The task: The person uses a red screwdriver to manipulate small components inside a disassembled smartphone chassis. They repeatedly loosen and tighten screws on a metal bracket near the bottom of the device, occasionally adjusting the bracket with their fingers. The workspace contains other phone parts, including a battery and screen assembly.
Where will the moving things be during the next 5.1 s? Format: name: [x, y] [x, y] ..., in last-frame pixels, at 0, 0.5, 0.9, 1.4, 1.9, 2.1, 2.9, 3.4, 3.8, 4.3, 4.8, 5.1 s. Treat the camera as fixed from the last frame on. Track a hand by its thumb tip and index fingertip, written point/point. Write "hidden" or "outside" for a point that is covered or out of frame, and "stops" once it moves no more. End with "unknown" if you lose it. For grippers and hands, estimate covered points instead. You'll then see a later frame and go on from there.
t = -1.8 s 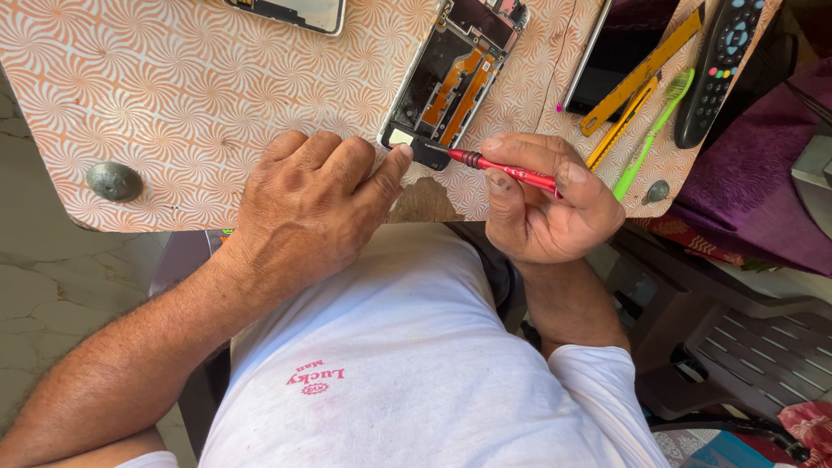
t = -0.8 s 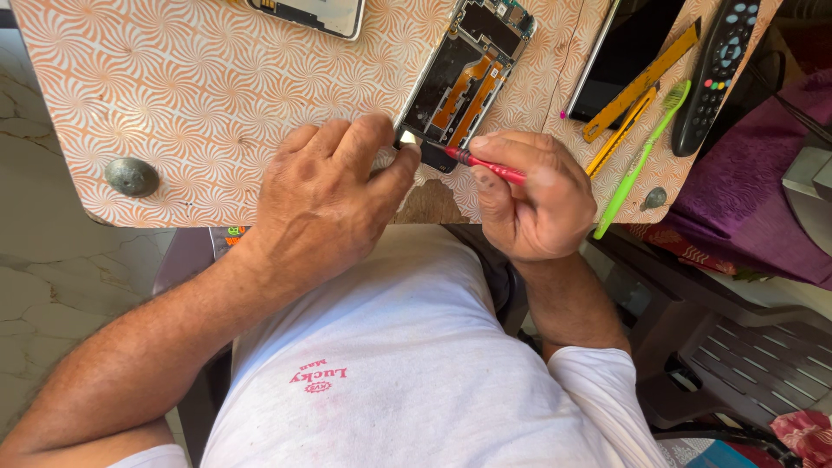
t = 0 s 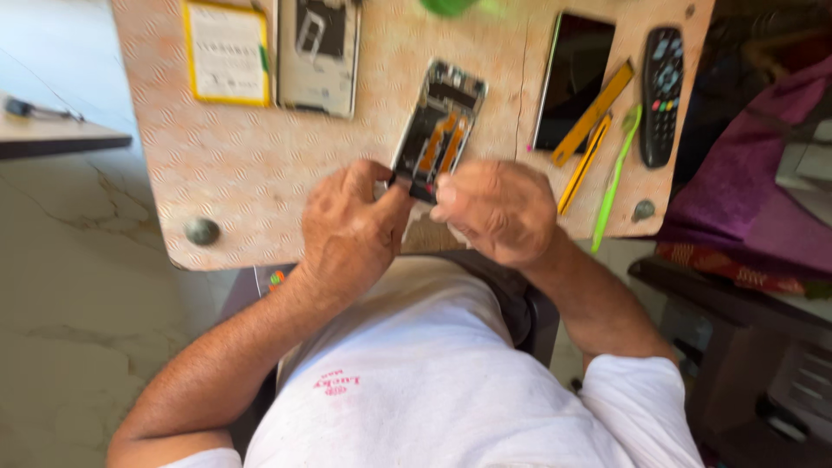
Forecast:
red precision screwdriver: [435, 190] [434, 182] [437, 177] [433, 175] [433, 176] [430, 177] [438, 177] [442, 177] [435, 172] [437, 173] [439, 174] [483, 144]
left hand: [400, 205]/[404, 196] [408, 190]/[400, 182] [406, 188]/[394, 183] [406, 189]/[402, 179] [405, 186]/[402, 176] [405, 188]/[399, 178] [406, 187]/[397, 181] [404, 187]/[395, 183] [405, 189]/[394, 184] [406, 188]/[393, 185] stops
right hand: [431, 211]/[443, 197] [435, 197]/[444, 186] [444, 190]/[450, 174] [434, 187]/[440, 176] [430, 192]/[440, 175] [431, 196]/[436, 183] [430, 189]/[430, 175] [454, 187]/[456, 169] [438, 188]/[446, 172] [440, 181]/[442, 169] [432, 182]/[446, 160] [467, 148]/[488, 116]

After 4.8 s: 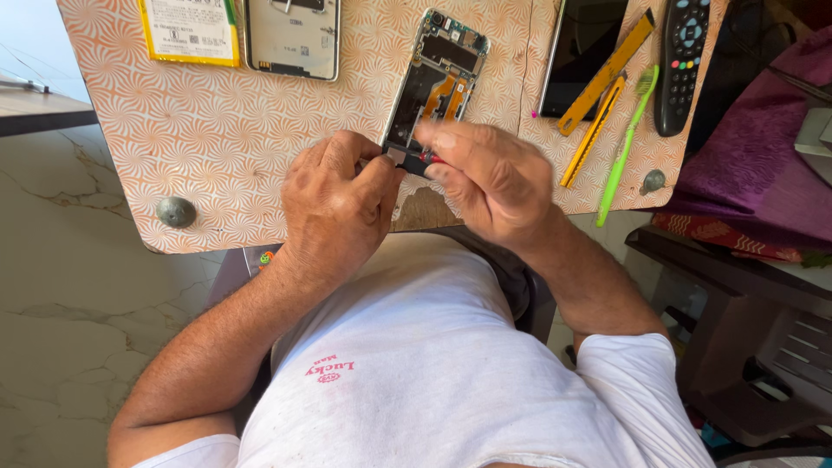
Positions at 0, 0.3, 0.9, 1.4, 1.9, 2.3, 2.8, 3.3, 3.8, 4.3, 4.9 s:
red precision screwdriver: [432, 159] [478, 124] [498, 29] outside outside outside outside [427, 86] [416, 107] stops
left hand: [398, 173]/[386, 172] [398, 176]/[384, 178] [394, 181]/[383, 183] [390, 177]/[381, 173] [398, 174]/[377, 174] [385, 173]/[376, 158] [358, 152]/[342, 135] [362, 143]/[342, 119] [312, 139]/[293, 117] [320, 142]/[299, 119] [337, 143]/[326, 136]
right hand: [425, 167]/[438, 143] [462, 129]/[483, 93] unknown

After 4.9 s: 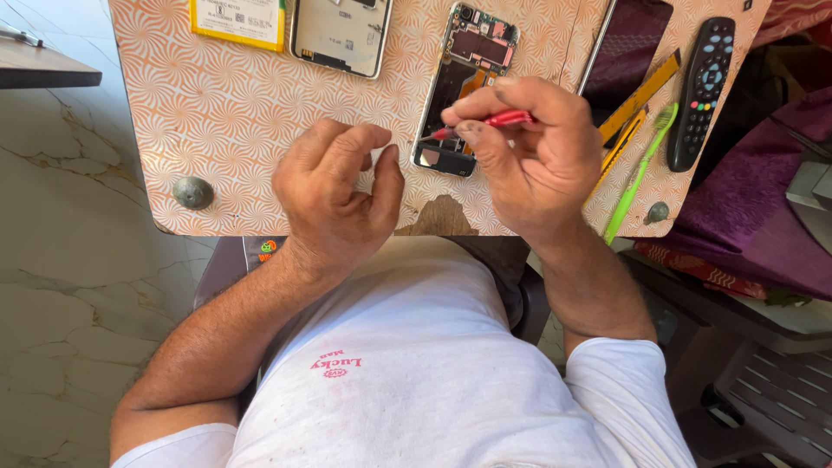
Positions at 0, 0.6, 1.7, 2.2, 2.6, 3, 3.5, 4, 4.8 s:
red precision screwdriver: [476, 125] [471, 125] [472, 116] [459, 118] [459, 121] [462, 119] [479, 123] [478, 131] [477, 133]
left hand: [386, 144]/[382, 137] [379, 145]/[377, 132] [376, 145]/[375, 130] [377, 146]/[375, 130] [368, 142]/[367, 126] [369, 141]/[368, 125] [394, 149]/[393, 135] [403, 154]/[395, 143] [399, 155]/[395, 154]
right hand: [472, 125]/[502, 87] [462, 126]/[491, 87] [467, 113]/[499, 80] [454, 114]/[480, 79] [454, 119]/[479, 82] [457, 117]/[484, 82] [479, 120]/[519, 79] [473, 128]/[524, 86] [472, 129]/[522, 88]

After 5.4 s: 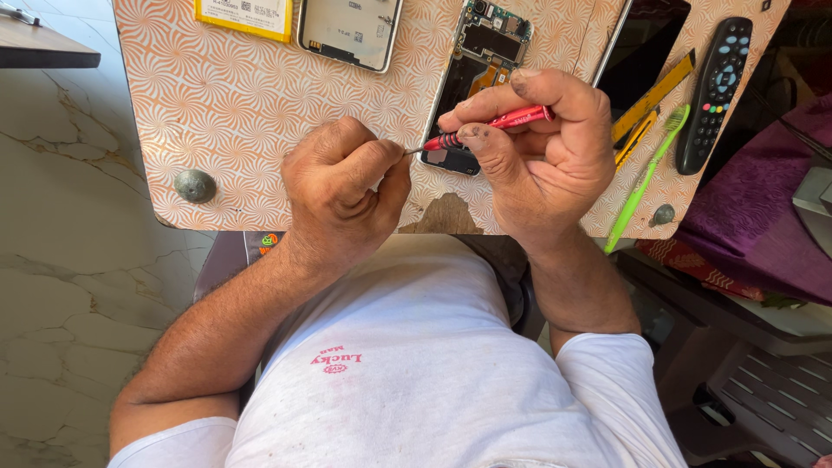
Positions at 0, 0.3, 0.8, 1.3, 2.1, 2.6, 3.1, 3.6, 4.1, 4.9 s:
red precision screwdriver: [480, 130] [480, 130] [497, 128] [449, 153] [415, 170] [424, 167] [451, 163] [450, 162] [449, 163] [485, 178]
left hand: [403, 154]/[397, 159] [405, 151]/[392, 156] [398, 150]/[389, 150] [306, 135]/[298, 126] [311, 140]/[298, 127] [314, 140]/[306, 126] [377, 175]/[370, 156] [383, 170]/[374, 166] [384, 168]/[370, 170] [406, 183]/[388, 180]
right hand: [476, 126]/[525, 81] [476, 126]/[526, 84] [492, 123]/[545, 86] [439, 155]/[459, 127] [409, 175]/[425, 148] [418, 170]/[438, 143] [451, 162]/[488, 125] [449, 163]/[494, 128] [448, 167]/[495, 125] [486, 189]/[549, 137]

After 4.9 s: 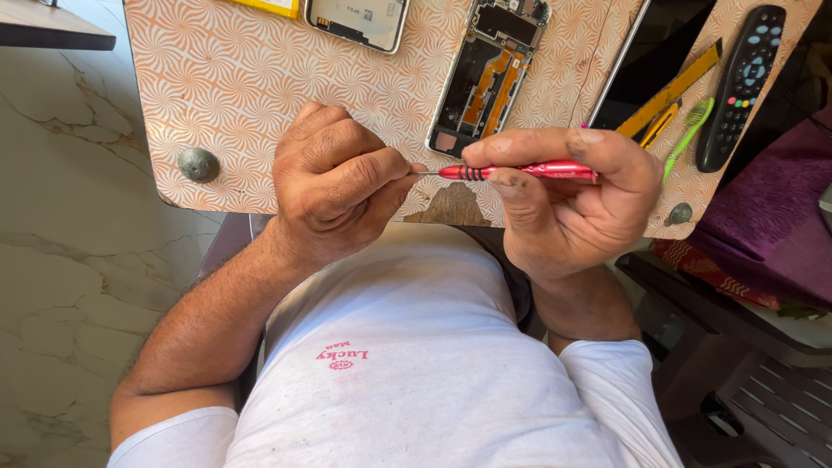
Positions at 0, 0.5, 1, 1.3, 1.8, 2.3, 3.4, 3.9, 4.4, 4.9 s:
red precision screwdriver: [510, 172] [502, 163] [496, 161] [491, 156] [496, 149] [552, 163] [532, 172] [519, 173] [506, 177] [508, 177]
left hand: [422, 174]/[405, 170] [420, 167]/[404, 166] [417, 152]/[403, 165] [415, 145]/[394, 163] [418, 151]/[395, 153] [425, 186]/[428, 158] [428, 185]/[438, 140] [431, 181]/[436, 139] [426, 187]/[436, 142] [422, 161]/[427, 153]
right hand: [510, 184]/[583, 130] [500, 173]/[565, 120] [489, 177]/[562, 124] [487, 172]/[556, 124] [497, 161]/[566, 111] [556, 168]/[620, 134] [518, 177]/[577, 148] [499, 185]/[539, 152] [500, 195]/[520, 176] [502, 193]/[520, 175]

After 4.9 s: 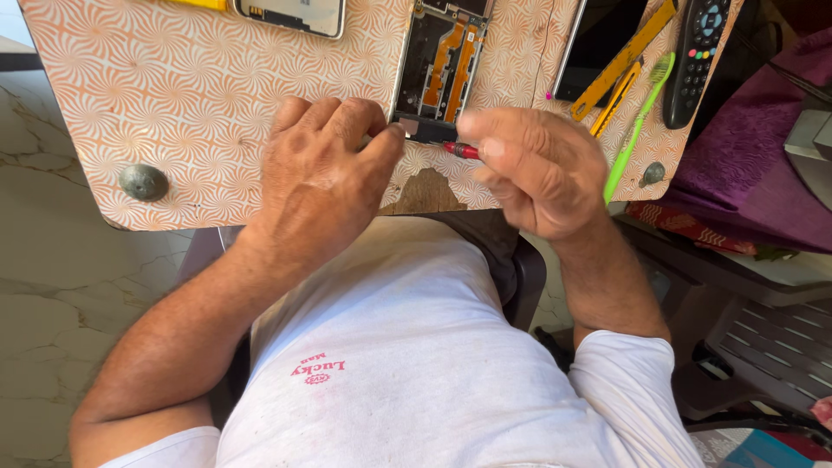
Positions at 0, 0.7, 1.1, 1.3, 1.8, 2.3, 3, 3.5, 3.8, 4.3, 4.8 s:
red precision screwdriver: [472, 152] [466, 140] [472, 141] [469, 137] [471, 129] [473, 129] [478, 128] [482, 127] [477, 131] [467, 137] [502, 36]
left hand: [387, 147]/[391, 137] [397, 135]/[407, 121] [404, 131]/[413, 107] [408, 134]/[411, 104] [412, 128]/[416, 101] [414, 123]/[418, 100] [412, 121]/[418, 96] [409, 123]/[419, 99] [408, 123]/[417, 98] [406, 131]/[415, 103] [418, 135]/[412, 123]
right hand: [469, 170]/[482, 149] [472, 155]/[481, 142] [476, 169]/[489, 154] [475, 162]/[487, 150] [480, 150]/[495, 136] [477, 147]/[492, 131] [476, 142]/[483, 130] [475, 144]/[495, 123] [476, 138]/[486, 127] [467, 154]/[489, 140] [485, 46]/outside

